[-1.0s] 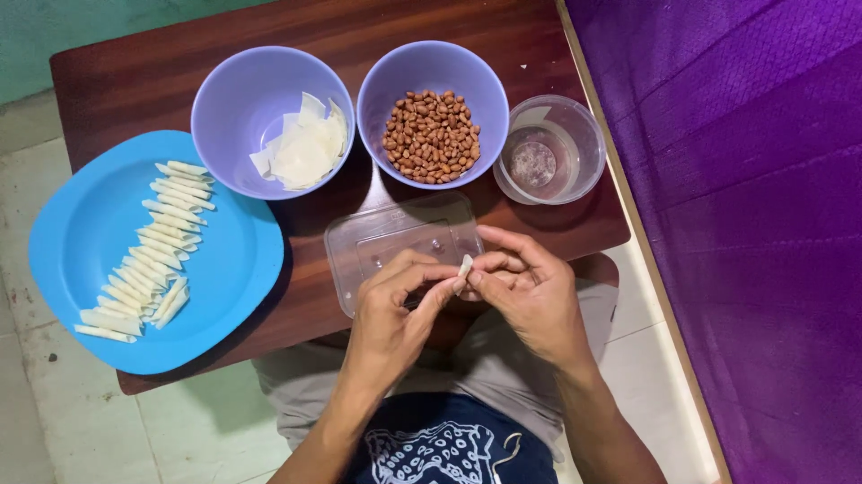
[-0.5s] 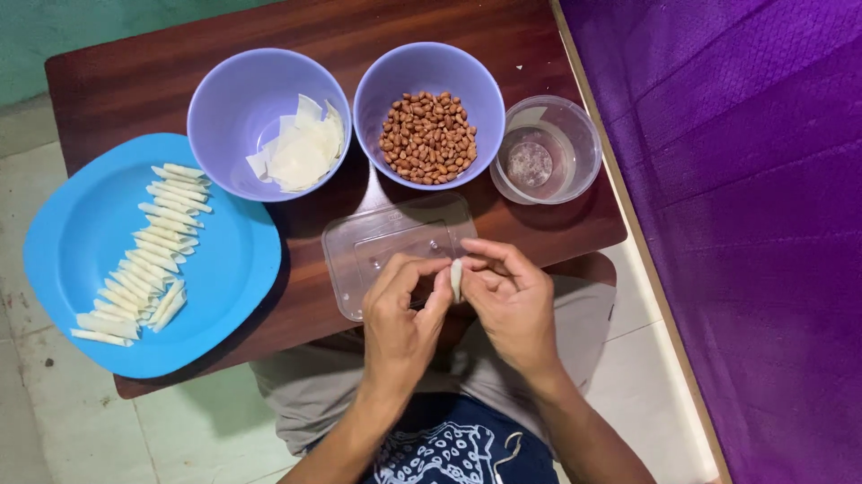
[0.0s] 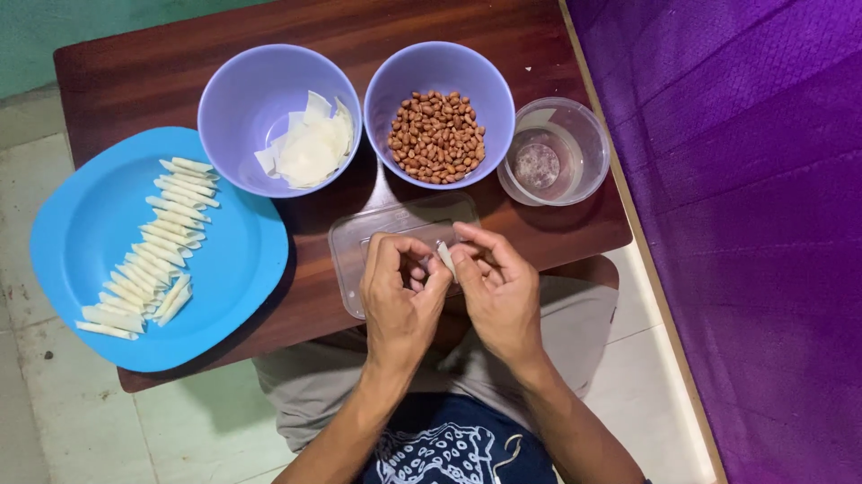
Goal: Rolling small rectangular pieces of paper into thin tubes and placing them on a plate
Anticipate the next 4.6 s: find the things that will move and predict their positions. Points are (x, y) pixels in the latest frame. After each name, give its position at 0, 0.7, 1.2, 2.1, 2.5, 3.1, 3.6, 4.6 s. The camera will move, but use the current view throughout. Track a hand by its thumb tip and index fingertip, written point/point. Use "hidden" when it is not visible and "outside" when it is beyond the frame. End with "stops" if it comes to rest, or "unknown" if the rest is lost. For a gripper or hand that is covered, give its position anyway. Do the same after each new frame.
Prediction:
small white paper wrapper piece: (446, 258) (438, 249) (446, 259) (495, 221) (497, 218) (507, 242) (507, 249) (503, 252)
left hand: (433, 260)/(424, 256) (445, 263)/(441, 255) (449, 274)/(444, 265) (497, 234)/(494, 232) (496, 220)/(496, 223) (507, 241)/(509, 246) (507, 250)/(507, 254) (502, 254)/(504, 253)
right hand: (457, 255)/(459, 225) (455, 252)/(458, 228) (461, 261)/(475, 226) (597, 160)/(562, 171) (593, 162)/(555, 175) (528, 241)/(519, 248) (522, 244)/(518, 259) (541, 226)/(544, 219)

